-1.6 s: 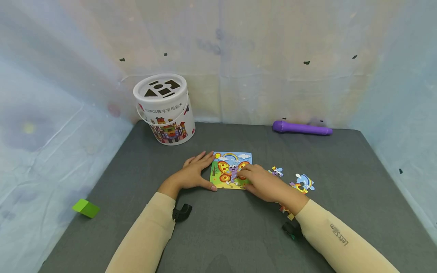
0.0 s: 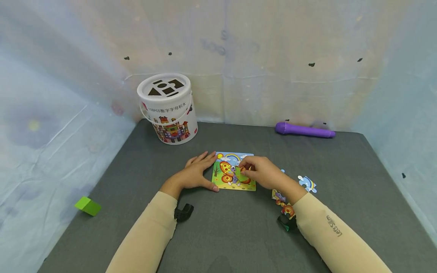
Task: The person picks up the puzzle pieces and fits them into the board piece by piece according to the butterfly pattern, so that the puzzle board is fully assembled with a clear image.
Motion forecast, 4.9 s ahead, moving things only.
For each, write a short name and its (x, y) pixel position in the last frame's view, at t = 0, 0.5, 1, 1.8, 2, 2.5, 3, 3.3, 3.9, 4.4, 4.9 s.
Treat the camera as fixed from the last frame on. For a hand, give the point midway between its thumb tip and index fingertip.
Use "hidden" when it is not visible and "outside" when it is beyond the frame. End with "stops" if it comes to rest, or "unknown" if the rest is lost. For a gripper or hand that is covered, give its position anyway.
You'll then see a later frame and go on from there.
green corner puzzle piece with orange wing: (241, 174) (239, 174) (231, 175) (224, 178) (222, 179) (220, 180) (222, 180) stops
right hand: (237, 171) (236, 172) (230, 174) (224, 179) (221, 187) (218, 193) (219, 185) (237, 171) (300, 154) (308, 165) (304, 182)

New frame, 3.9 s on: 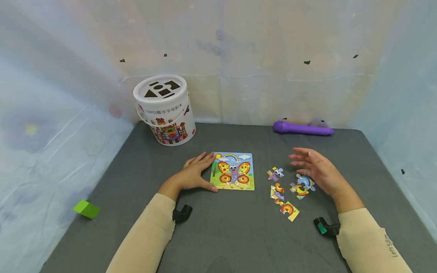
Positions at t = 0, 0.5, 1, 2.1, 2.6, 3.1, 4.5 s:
blue rainbow puzzle piece: (306, 182) (306, 182) (306, 181) (283, 168) (252, 169) (232, 161) (231, 158)
right hand: (297, 153) (307, 164) (303, 181) (284, 166) (253, 166) (236, 157) (223, 166)

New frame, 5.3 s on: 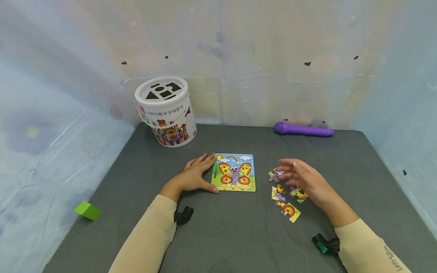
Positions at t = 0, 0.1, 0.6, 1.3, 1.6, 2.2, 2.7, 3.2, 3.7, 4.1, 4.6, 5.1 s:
yellow upper wing puzzle piece: (299, 195) (299, 195) (299, 195) (300, 192) (297, 186) (283, 181) (260, 176) (245, 171) stops
right hand: (283, 164) (289, 164) (293, 176) (299, 191) (295, 183) (278, 176) (256, 172) (245, 168) (241, 179) (240, 184) stops

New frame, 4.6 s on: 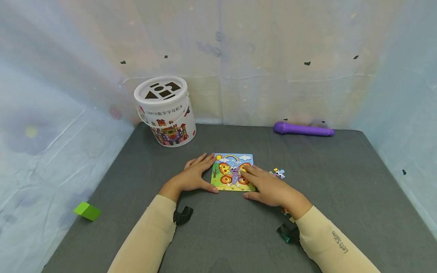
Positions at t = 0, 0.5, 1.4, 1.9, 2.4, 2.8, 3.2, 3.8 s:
right hand: (239, 184) (239, 183) (236, 186) (241, 176) (277, 152) (275, 168) (277, 176) (277, 174)

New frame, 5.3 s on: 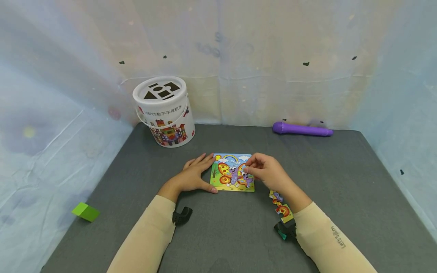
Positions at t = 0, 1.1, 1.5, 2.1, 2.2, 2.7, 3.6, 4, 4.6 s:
butterfly face puzzle piece: (242, 171) (234, 170) stops
yellow-green corner puzzle piece with orange wing: (285, 213) (285, 213) (285, 213) (285, 213) (285, 213) (285, 213) (285, 214) (281, 218) (281, 226)
right hand: (243, 168) (226, 183) (226, 183) (254, 161) (261, 162) (273, 178) (281, 210) (281, 219) (277, 228)

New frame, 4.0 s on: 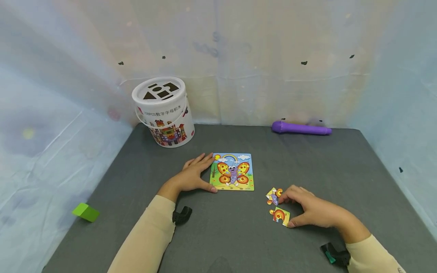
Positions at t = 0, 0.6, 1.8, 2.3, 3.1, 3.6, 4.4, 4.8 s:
yellow-green corner puzzle piece with orange wing: (281, 216) (281, 224) (253, 181) (243, 180) stops
right hand: (281, 217) (277, 226) (254, 178) (247, 176) (238, 194) (240, 191) (272, 174) (271, 195)

